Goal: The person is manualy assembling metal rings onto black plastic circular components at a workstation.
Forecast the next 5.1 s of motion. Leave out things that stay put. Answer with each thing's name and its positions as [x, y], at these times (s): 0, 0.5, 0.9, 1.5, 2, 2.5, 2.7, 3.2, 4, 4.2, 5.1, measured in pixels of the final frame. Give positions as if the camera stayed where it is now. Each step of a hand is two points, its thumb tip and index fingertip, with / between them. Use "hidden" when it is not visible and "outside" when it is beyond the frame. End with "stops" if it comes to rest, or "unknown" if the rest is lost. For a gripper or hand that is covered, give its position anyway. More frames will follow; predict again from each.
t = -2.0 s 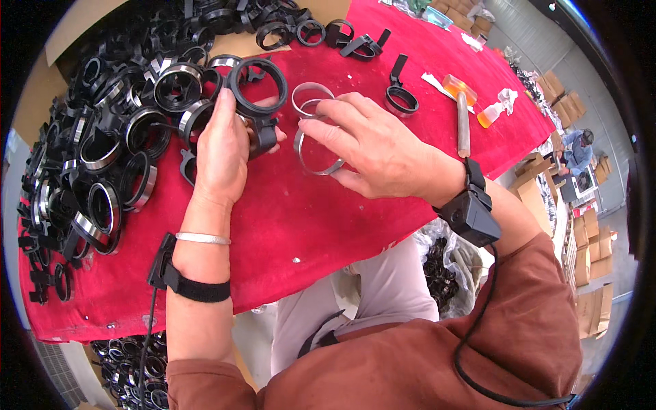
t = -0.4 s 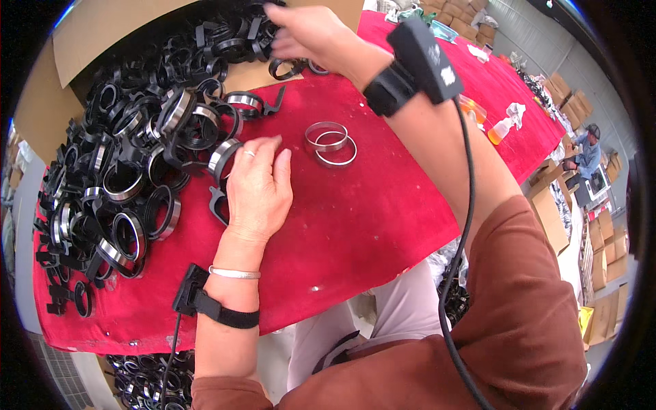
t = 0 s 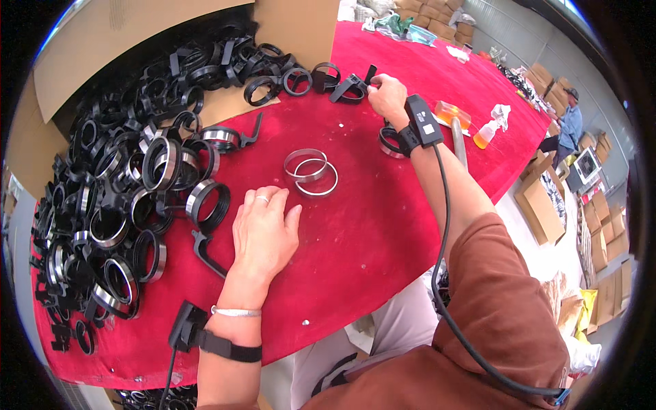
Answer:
silver metal ring: [316, 177] [316, 177] [316, 177] [316, 177] [274, 203] [327, 246] [337, 246] [319, 177] [282, 176] [264, 119] [186, 123]
black plastic ring holder: [346, 89] [349, 91] [348, 121] [207, 159] [204, 160] [261, 175] [274, 183] [281, 186] [282, 180] [263, 121] [182, 126]
black plastic ring holder: [355, 92] [346, 88] [324, 109] [308, 181] [309, 165] [309, 165] [309, 165] [309, 165] [309, 165] [309, 165] [283, 178]
left hand: [292, 210]/[282, 194] [294, 212]/[285, 198] [292, 201]/[285, 189] [181, 173]/[217, 162] [172, 176]/[208, 163] [222, 169]/[261, 168] [239, 174]/[278, 171] [247, 180]/[270, 161] [252, 179]/[277, 177] [226, 179]/[233, 164] [285, 200]/[271, 197]
right hand: [367, 88]/[370, 81] [350, 101]/[353, 80] [347, 133]/[346, 121] [297, 200]/[291, 179] [279, 225]/[285, 183] [349, 247]/[307, 242] [366, 252]/[317, 239] [326, 211]/[318, 151] [283, 136]/[291, 166] [268, 87]/[277, 125] [324, 182]/[329, 146]

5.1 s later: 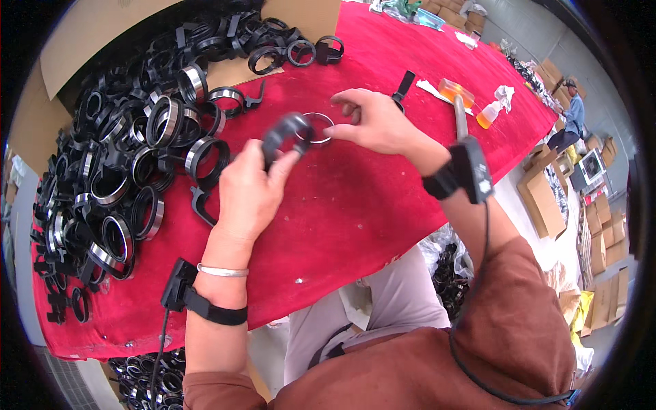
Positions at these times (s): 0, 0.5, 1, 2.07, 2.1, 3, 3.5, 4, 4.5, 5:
silver metal ring: [316, 128] [319, 133] [331, 152] [309, 124] [305, 126] [269, 139] [104, 132] hidden hidden hidden
black plastic ring holder: [286, 138] [248, 122] [257, 125] [272, 135] [277, 134] [267, 142] [100, 132] hidden hidden hidden
black ring holder with metal band: [388, 108] [388, 108] [388, 108] [388, 108] [388, 108] [388, 108] [383, 109] [228, 177] [223, 190] [223, 190]
left hand: [286, 156]/[273, 153] [224, 124]/[252, 127] [229, 126]/[264, 135] [234, 134]/[277, 133] [237, 132]/[279, 132] [235, 131]/[265, 145] [115, 134]/[87, 118] [311, 197]/[310, 169] [326, 195]/[322, 180] [327, 204]/[322, 192]
right hand: [325, 140]/[331, 109] [321, 149]/[311, 125] [351, 158]/[315, 122] [330, 152]/[310, 91] [325, 153]/[301, 93] [278, 88]/[280, 122] [380, 119]/[389, 108] [251, 192]/[250, 177] [237, 68]/[239, 70] [234, 53]/[254, 39]

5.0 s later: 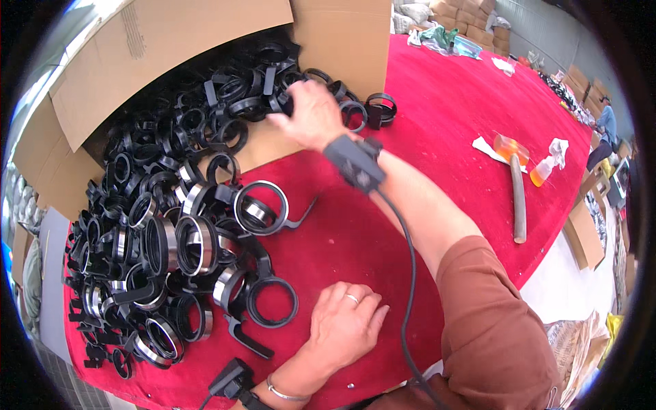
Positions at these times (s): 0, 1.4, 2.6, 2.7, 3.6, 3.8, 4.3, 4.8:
bunch of black plastic ring holders: [333, 100] [406, 157] stops
bunch of silver metal rings: hidden hidden hidden hidden hidden hidden [507, 341] [519, 237]
black plastic ring holder: hidden [415, 274] hidden hidden hidden hidden hidden [395, 253]
left hand: [381, 311]/[377, 300] [358, 289]/[364, 261] [311, 274]/[302, 254] [301, 278]/[293, 258] [275, 277]/[289, 254] [298, 276]/[298, 252] [342, 259]/[349, 245] [389, 267]/[387, 261]
right hand: [272, 121]/[293, 101] [518, 252]/[530, 229] [475, 343]/[480, 339] [472, 346]/[480, 338] [478, 355]/[483, 344] [477, 354]/[481, 342] [499, 354]/[493, 340] [502, 270]/[488, 240]

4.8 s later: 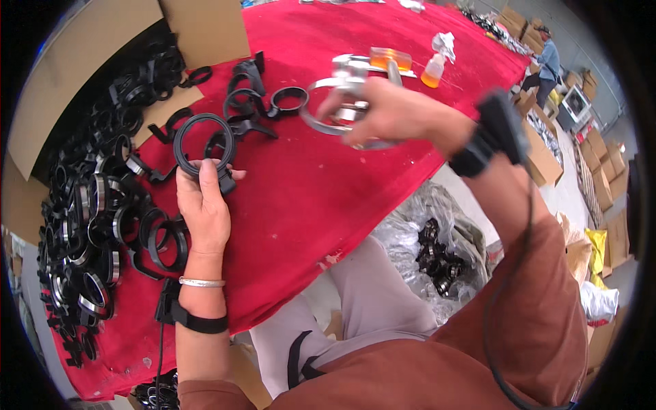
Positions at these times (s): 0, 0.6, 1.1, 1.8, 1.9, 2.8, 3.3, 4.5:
bunch of silver metal rings: [343, 99] [276, 92] stops
black plastic ring holder: [204, 145] [225, 147] [196, 145] [193, 149] [192, 150] [176, 147] [197, 151] [191, 150]
silver metal ring: hidden [280, 144] [280, 144] [224, 134] [214, 147] [221, 173] [229, 170] [216, 178]
silver metal ring: hidden hidden hidden [255, 119] [249, 129] [247, 168] [333, 159] [333, 159]
silver metal ring: hidden hidden hidden hidden hidden [263, 168] [351, 117] [352, 126]
left hand: [215, 164]/[221, 163] [240, 171]/[226, 166] [229, 165]/[214, 156] [228, 160]/[230, 154] [228, 160]/[232, 155] [203, 160]/[205, 147] [232, 169]/[226, 162] [209, 172]/[215, 159]
right hand: [355, 146]/[331, 122] [284, 85]/[289, 62] [350, 119]/[351, 112] [277, 138]/[275, 136] [273, 157]/[271, 154] [249, 148]/[252, 150] [359, 102]/[370, 96] [247, 190]/[218, 139]

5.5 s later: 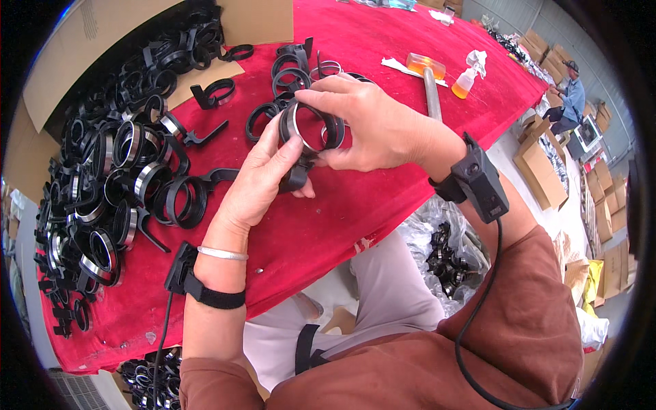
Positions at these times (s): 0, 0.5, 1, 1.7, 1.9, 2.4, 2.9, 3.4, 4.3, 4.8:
black plastic ring holder: [310, 128] [303, 122] [300, 124] [189, 123] stops
silver metal ring: [311, 127] [303, 122] [300, 123] [189, 118] stops
black plastic ring holder: [263, 122] [263, 122] [263, 122] [258, 118] [240, 138] [256, 120] [279, 121] [288, 123] [304, 131] [212, 68]
silver metal ring: [341, 139] [341, 139] [341, 139] [341, 139] [341, 139] [329, 139] [345, 178] [343, 180] [304, 131] [212, 66]
left hand: [299, 139]/[298, 112] [277, 119]/[287, 107] [277, 129]/[280, 122] [253, 117]/[295, 139] [231, 130]/[254, 130] [255, 129]/[268, 121] [245, 114]/[283, 109] [254, 114]/[278, 102] [275, 121]/[298, 122] [275, 136]/[275, 121]
right hand: [327, 156]/[301, 95] [308, 129]/[299, 84] [295, 76]/[308, 111] [297, 116]/[304, 102] [299, 141]/[309, 112] [336, 155]/[323, 119] [340, 201]/[352, 153] [356, 199]/[325, 161] [312, 80]/[314, 103] [238, 22]/[233, 59]

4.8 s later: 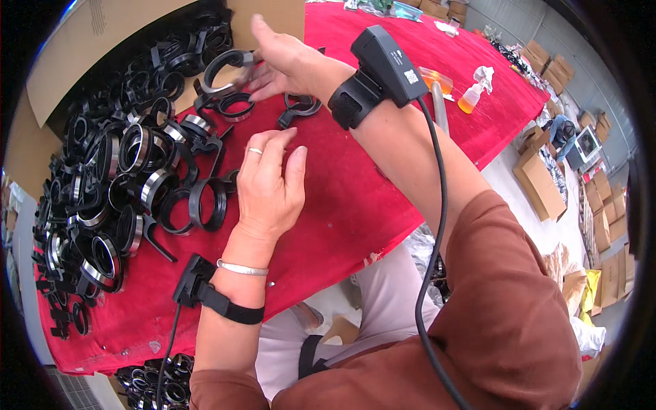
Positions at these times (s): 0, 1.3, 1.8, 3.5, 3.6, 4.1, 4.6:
silver metal ring: hidden [394, 162] [389, 174] [264, 71] [181, 144] stops
black plastic ring holder: [302, 101] [292, 133] [309, 139] [261, 74] [179, 146] stops
black plastic ring holder: hidden [295, 99] [295, 99] hidden hidden [282, 99] [281, 161]
left hand: [293, 149]/[292, 134] [304, 163]/[300, 141] [273, 128]/[311, 131] [262, 143]/[250, 116] [278, 150]/[279, 132] [298, 150]/[293, 145] [280, 140]/[288, 147]
right hand: [255, 27]/[248, 65] [384, 176]/[397, 157] [389, 148]/[393, 172] [289, 49]/[270, 83] [258, 56]/[249, 76] [287, 113]/[288, 107] [320, 148]/[314, 143]

